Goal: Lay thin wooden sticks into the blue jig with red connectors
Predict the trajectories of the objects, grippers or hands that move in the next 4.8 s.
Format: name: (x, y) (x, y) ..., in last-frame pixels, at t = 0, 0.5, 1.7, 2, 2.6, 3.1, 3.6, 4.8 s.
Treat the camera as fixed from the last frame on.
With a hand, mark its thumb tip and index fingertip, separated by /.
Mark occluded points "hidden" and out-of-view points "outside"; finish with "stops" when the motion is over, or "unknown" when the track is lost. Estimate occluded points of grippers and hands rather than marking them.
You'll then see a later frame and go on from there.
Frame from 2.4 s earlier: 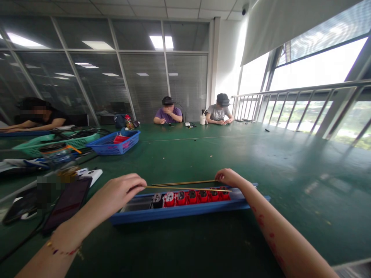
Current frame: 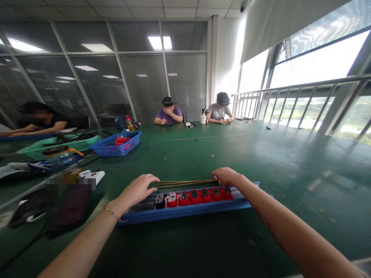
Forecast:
thin wooden stick: (187, 185) (191, 175) (193, 190) (194, 192) (194, 194) (192, 195) stops
thin wooden stick: (187, 181) (190, 174) (194, 188) (194, 190) (194, 190) (194, 189) (207, 179) (192, 186)
thin wooden stick: (187, 183) (191, 175) (195, 188) (195, 191) stops
left hand: (157, 189)/(161, 182) (170, 183)/(169, 184) (157, 191)/(158, 195) (158, 193)/(158, 196) stops
right hand: (221, 182)/(216, 180) (218, 169)/(213, 166) (235, 187)/(226, 184) (235, 191)/(225, 187) (233, 183)/(231, 186) (231, 183)/(236, 190) (252, 160)/(250, 165) (223, 179)/(222, 178)

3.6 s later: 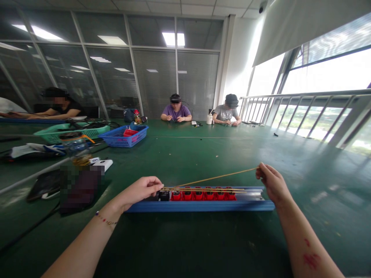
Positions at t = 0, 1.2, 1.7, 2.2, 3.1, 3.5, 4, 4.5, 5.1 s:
thin wooden stick: (213, 178) (197, 183) (194, 182) (192, 179) (195, 178) stops
thin wooden stick: (201, 189) (201, 189) (201, 189) (201, 189) (197, 189) (195, 185) (193, 182) (177, 177) (187, 180)
left hand: (164, 185)/(163, 190) (164, 185)/(163, 191) (164, 185)/(162, 191) (164, 185)/(162, 191) (164, 185)/(163, 189) (160, 182)/(161, 182) (155, 176)/(155, 176) (140, 176)/(140, 176) (153, 181)/(155, 183)
right hand: (260, 164)/(257, 169) (228, 180)/(227, 179) (225, 182)/(224, 182) (222, 177)/(222, 178) (233, 190)/(232, 188) (233, 191)/(234, 189) (235, 191)/(234, 189) (236, 193)/(235, 189) (239, 196)/(236, 192)

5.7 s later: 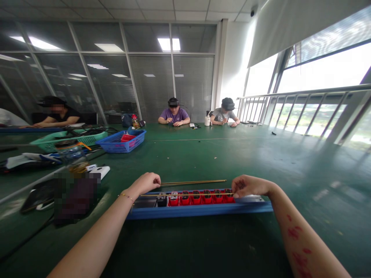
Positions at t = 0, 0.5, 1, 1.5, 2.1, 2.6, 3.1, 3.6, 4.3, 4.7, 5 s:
thin wooden stick: (188, 194) (188, 194) (210, 177) (218, 176) (192, 181) (189, 183) (188, 184) (188, 181) (191, 185) (191, 189) (191, 192)
thin wooden stick: (193, 181) (193, 181) (193, 181) (193, 181) (193, 181) (193, 181) (187, 184) (186, 180) (190, 183) (189, 188) (190, 191)
thin wooden stick: (192, 183) (191, 184) (191, 184) (191, 184) (191, 184) (191, 184) (188, 185) (188, 181) (191, 184) (191, 188) (191, 192)
right hand: (237, 197)/(234, 195) (238, 193)/(235, 194) (251, 159)/(248, 161) (257, 158)/(254, 162) (224, 180)/(223, 178) (219, 182)/(215, 180) (222, 183)/(216, 183) (218, 180)/(215, 183) (222, 181)/(219, 178) (220, 184)/(221, 185) (220, 186)/(221, 186)

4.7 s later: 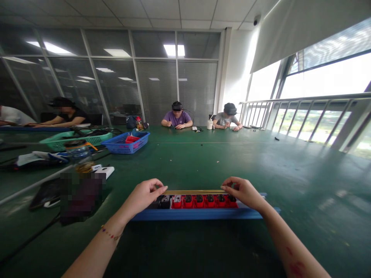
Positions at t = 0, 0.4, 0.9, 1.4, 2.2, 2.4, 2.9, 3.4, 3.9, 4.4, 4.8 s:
thin wooden stick: (195, 192) (195, 196) (194, 196) (195, 197) (189, 198) stops
thin wooden stick: (195, 191) (195, 194) (195, 194) (195, 195) (190, 192) (188, 188) (168, 180) (179, 181) (192, 186) stops
thin wooden stick: (195, 192) (195, 195) (195, 196) (195, 196) (188, 196) (188, 196) (188, 196) (192, 195) (193, 194) (213, 180) (206, 183)
left hand: (167, 188)/(164, 191) (167, 192)/(164, 195) (169, 191)/(167, 195) (169, 191)/(167, 197) (158, 188)/(155, 194) (153, 178)/(151, 183) (126, 165)/(126, 167) (145, 171)/(145, 173) (161, 184)/(158, 185) (158, 189)/(157, 189) (159, 187)/(158, 188)
right hand: (224, 188)/(224, 189) (223, 190)/(224, 190) (224, 191)/(222, 192) (224, 193)/(222, 194) (226, 194)/(224, 195) (226, 194)/(224, 195) (229, 195)/(225, 193) (236, 196)/(237, 198) (236, 191)/(237, 195) (255, 168)/(255, 176) (241, 174)/(243, 182)

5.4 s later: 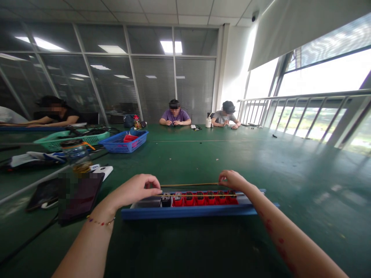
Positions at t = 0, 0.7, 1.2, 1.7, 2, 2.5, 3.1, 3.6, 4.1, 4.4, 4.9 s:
thin wooden stick: (200, 194) (198, 186) (193, 185) (194, 184) (194, 184) (193, 178) (200, 187) (199, 192) (200, 195) stops
thin wooden stick: (191, 185) (191, 185) (191, 185) (191, 185) (191, 185) (194, 178) (201, 186) (199, 190) (201, 192) stops
thin wooden stick: (191, 185) (193, 183) (193, 183) (193, 183) (193, 183) (194, 178) (200, 187) (199, 191) (200, 193) stops
left hand: (162, 191)/(160, 191) (156, 185)/(156, 185) (160, 186)/(161, 188) (164, 186)/(167, 183) (161, 185)/(166, 184) (163, 180)/(165, 181) (167, 183)/(166, 185) (167, 188)/(165, 191) (169, 193)/(167, 195) stops
right hand: (220, 184)/(220, 184) (219, 183)/(217, 180) (223, 174)/(220, 175) (223, 182)/(220, 179) (225, 186)/(217, 181) (224, 180)/(221, 180) (233, 181)/(234, 187) (230, 187)/(230, 190) (231, 190)/(230, 192) (232, 188)/(236, 195) (234, 184)/(238, 190)

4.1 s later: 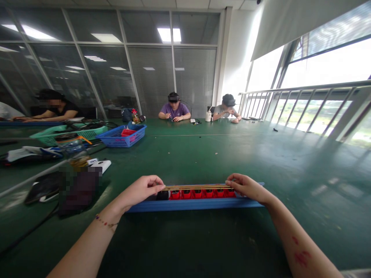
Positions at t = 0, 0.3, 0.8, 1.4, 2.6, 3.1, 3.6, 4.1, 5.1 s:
thin wooden stick: (197, 188) (197, 188) (200, 189) (187, 189) (187, 189) (187, 189) (187, 189) (195, 189) (193, 177)
thin wooden stick: (197, 185) (197, 185) (198, 183) (205, 173) (195, 174) stops
thin wooden stick: (197, 187) (197, 187) (200, 187) (201, 186) (199, 181) (191, 176) stops
left hand: (165, 187)/(164, 189) (165, 186)/(164, 189) (165, 186)/(165, 187) (165, 186)/(162, 188) (157, 177)/(157, 175) (162, 174)/(161, 176) (169, 176)/(167, 177) (159, 190)/(160, 193) (170, 177)/(170, 179)
right hand: (228, 183)/(227, 185) (230, 182)/(234, 188) (232, 178)/(235, 184) (240, 164)/(242, 171) (225, 174)/(220, 175) (227, 174)/(220, 170) (222, 177)/(218, 176) (223, 176)/(219, 177) (220, 177)/(218, 177)

